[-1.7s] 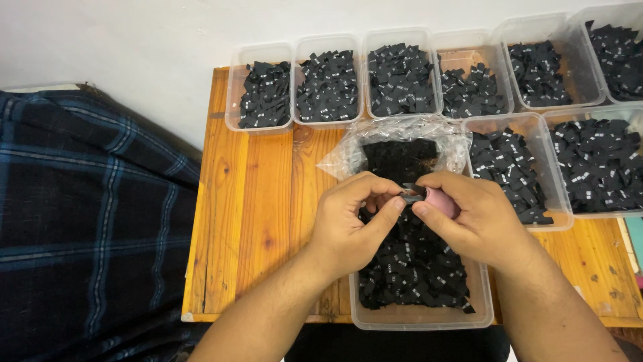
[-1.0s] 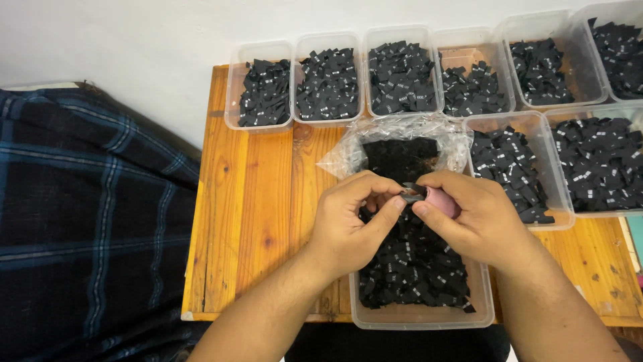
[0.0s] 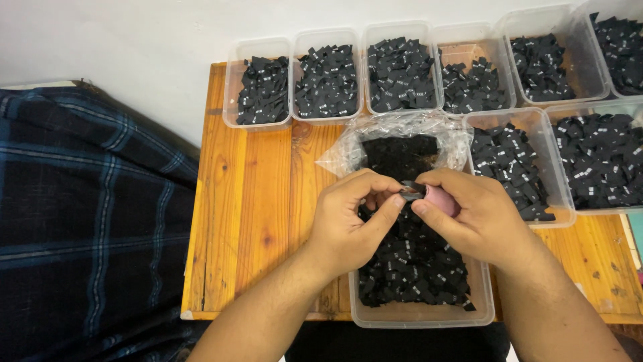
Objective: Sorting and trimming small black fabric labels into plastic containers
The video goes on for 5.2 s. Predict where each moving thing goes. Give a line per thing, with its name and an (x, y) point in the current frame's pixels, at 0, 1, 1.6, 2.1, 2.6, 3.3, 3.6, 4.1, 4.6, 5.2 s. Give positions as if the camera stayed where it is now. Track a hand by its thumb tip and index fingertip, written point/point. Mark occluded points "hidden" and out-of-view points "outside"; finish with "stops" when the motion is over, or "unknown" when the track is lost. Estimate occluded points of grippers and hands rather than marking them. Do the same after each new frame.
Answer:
small black fabric label: (404, 193) (404, 194) (404, 193) (403, 191) (396, 182) stops
left hand: (402, 195)/(400, 189) (401, 195)/(401, 189) (401, 195)/(401, 190) (400, 192)/(403, 189) (391, 185)/(396, 176) (394, 184)/(395, 178) (392, 183)/(395, 178) (397, 185)/(397, 181) stops
right hand: (417, 202)/(418, 188) (417, 204)/(418, 190) (417, 202)/(418, 189) (418, 204)/(419, 189) (421, 200)/(419, 187) (422, 192)/(415, 187) (423, 194)/(410, 190) (419, 194)/(408, 195) stops

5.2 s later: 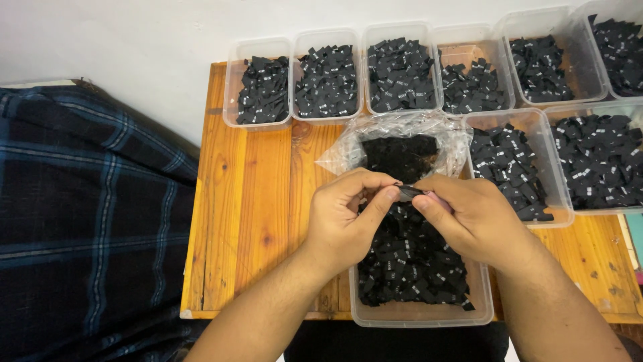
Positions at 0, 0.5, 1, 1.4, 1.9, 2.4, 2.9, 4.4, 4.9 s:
right hand: (418, 195)/(407, 197) (419, 194)/(409, 198) (421, 195)/(409, 198) (420, 197)/(411, 200) (419, 198)/(409, 200) (419, 199)/(411, 201) (419, 199)/(413, 203) (419, 201)/(414, 202) (418, 201)/(418, 208)

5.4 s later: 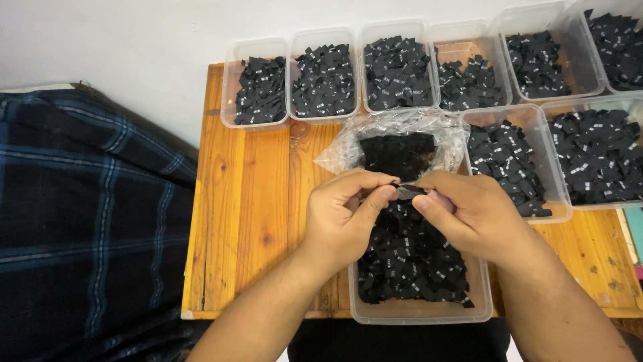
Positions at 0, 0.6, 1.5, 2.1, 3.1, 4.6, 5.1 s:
small black fabric label: (397, 185) (401, 189) (402, 191) (397, 182) (410, 198) stops
left hand: (391, 183)/(394, 179) (398, 187)/(402, 183) (399, 188)/(403, 185) (392, 184)/(398, 175) (405, 201)/(413, 188) (409, 198)/(405, 190) (410, 199)/(414, 188)

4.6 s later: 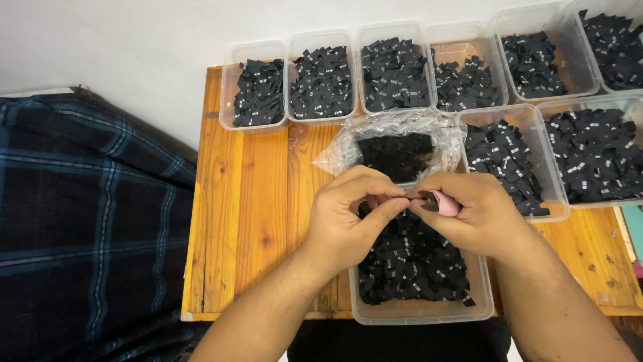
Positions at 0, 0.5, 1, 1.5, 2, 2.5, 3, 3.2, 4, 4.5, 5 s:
small black fabric label: (410, 198) (408, 199) (408, 194) (412, 200) (409, 196) (386, 184) (397, 190) stops
left hand: (406, 198)/(402, 190) (406, 199)/(411, 188) (398, 195)/(403, 188) (411, 202)/(410, 193) (406, 202)/(407, 193) (384, 187)/(385, 189) (390, 192)/(392, 193) stops

